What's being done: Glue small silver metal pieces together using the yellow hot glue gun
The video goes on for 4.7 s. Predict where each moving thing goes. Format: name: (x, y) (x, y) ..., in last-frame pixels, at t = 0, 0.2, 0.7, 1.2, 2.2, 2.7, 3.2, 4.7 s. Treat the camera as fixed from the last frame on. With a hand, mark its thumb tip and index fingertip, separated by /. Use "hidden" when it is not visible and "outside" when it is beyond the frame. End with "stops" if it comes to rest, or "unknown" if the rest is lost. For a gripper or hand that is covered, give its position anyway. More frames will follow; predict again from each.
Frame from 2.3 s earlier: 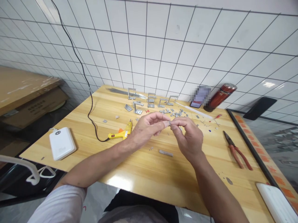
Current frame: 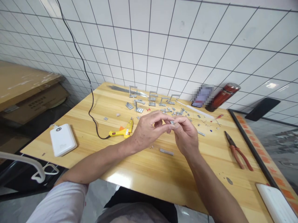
left hand: (177, 125)/(175, 122) (177, 126)/(175, 121) (178, 125)/(177, 123) (176, 127)/(176, 124) (166, 123)/(168, 125) (164, 124)/(163, 129) (162, 122)/(164, 125) (166, 128)/(165, 130)

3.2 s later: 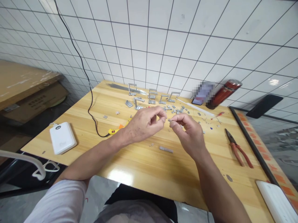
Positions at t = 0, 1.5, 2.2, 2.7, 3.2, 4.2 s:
small silver metal piece: (169, 120) (169, 123) (168, 129) (171, 124) (170, 125) (172, 127)
left hand: (161, 120)/(163, 123) (165, 125)/(164, 127) (160, 123)/(158, 123) (166, 124)/(166, 125) (168, 123)/(164, 126) (165, 120)/(162, 121)
right hand: (171, 122)/(171, 124) (169, 123)/(169, 124) (169, 128)/(169, 128) (172, 123)/(172, 124) stops

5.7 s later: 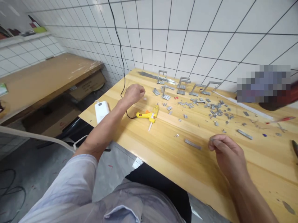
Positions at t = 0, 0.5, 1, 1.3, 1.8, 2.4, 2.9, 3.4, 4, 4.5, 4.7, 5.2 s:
small silver metal piece: (213, 142) (216, 144) (216, 144) (209, 140) (194, 141) (190, 139) (192, 141) (190, 141) (191, 142) (206, 139) (209, 136) (203, 136)
right hand: (211, 140)/(212, 142) (215, 142)/(217, 143) (216, 142)/(217, 143) (211, 140)/(211, 141) (194, 142)/(195, 142) (190, 141)/(192, 138) (192, 141)/(189, 140) (190, 142)/(188, 140) (191, 143)/(189, 141) (205, 140)/(206, 139) (206, 139)/(208, 136) (203, 138)/(203, 137)

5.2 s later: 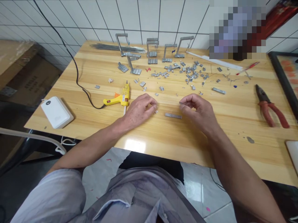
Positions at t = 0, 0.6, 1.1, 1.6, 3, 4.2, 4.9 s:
small silver metal piece: (181, 104) (180, 103) (180, 102) (177, 107) (176, 105) (177, 106) (174, 109)
left hand: (155, 105)/(155, 107) (166, 113)/(164, 113) (164, 114)/(167, 112) (164, 116)/(165, 115) (172, 103)/(172, 107) (174, 112)/(175, 105) (175, 113)/(176, 109)
right hand: (181, 106)/(181, 105) (181, 105)/(180, 104) (181, 105)/(179, 104) (178, 108)/(178, 108) (176, 106)/(175, 106) (179, 110)/(177, 106) (175, 108)/(173, 111)

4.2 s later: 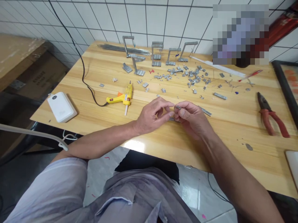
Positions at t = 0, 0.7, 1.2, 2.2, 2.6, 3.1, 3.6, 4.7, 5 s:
yellow hot glue gun: (123, 98) (123, 98) (123, 98) (123, 98) (123, 98) (123, 98) (123, 98) (127, 95) (113, 96)
small silver metal piece: (177, 108) (174, 111) (174, 114) (175, 108) (173, 110) (180, 115) (155, 112) (147, 113) (147, 113)
left hand: (174, 114)/(175, 107) (175, 114)/(175, 111) (176, 115)/(173, 115) (177, 114)/(176, 108) (174, 111)/(176, 109) (178, 114)/(183, 110) (152, 113)/(153, 113) (117, 98)/(122, 94) (113, 101)/(114, 100)
right hand: (178, 112)/(177, 109) (175, 110)/(173, 113) (174, 112)/(175, 117) (178, 109)/(177, 112) (173, 112)/(175, 111) (182, 114)/(177, 112) (173, 114)/(171, 112) (170, 114)/(168, 113) (170, 114)/(168, 113)

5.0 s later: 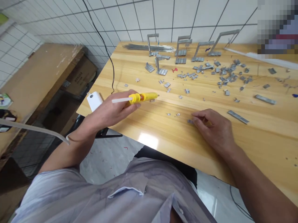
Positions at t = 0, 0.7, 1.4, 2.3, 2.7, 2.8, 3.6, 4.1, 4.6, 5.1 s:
yellow hot glue gun: (139, 98) (160, 108) (159, 108) (160, 109) (161, 106) (162, 106) (160, 102) (161, 106) (163, 108) (177, 116)
left hand: (138, 103)/(138, 101) (155, 114)/(151, 114) (154, 114)/(151, 112) (155, 115)/(149, 116) (157, 112)/(150, 111) (158, 112)/(150, 111) (157, 109)/(149, 109) (157, 112)/(150, 111) (159, 113)/(152, 111) (171, 122)/(161, 123)
right hand: (194, 118)/(191, 117) (192, 120)/(188, 120) (192, 120)/(187, 120) (192, 120)/(187, 120) (192, 120)/(187, 121) (192, 120)/(187, 121) (192, 121)/(186, 121) (192, 121)/(186, 121) (192, 121)/(186, 121) (208, 113)/(205, 111)

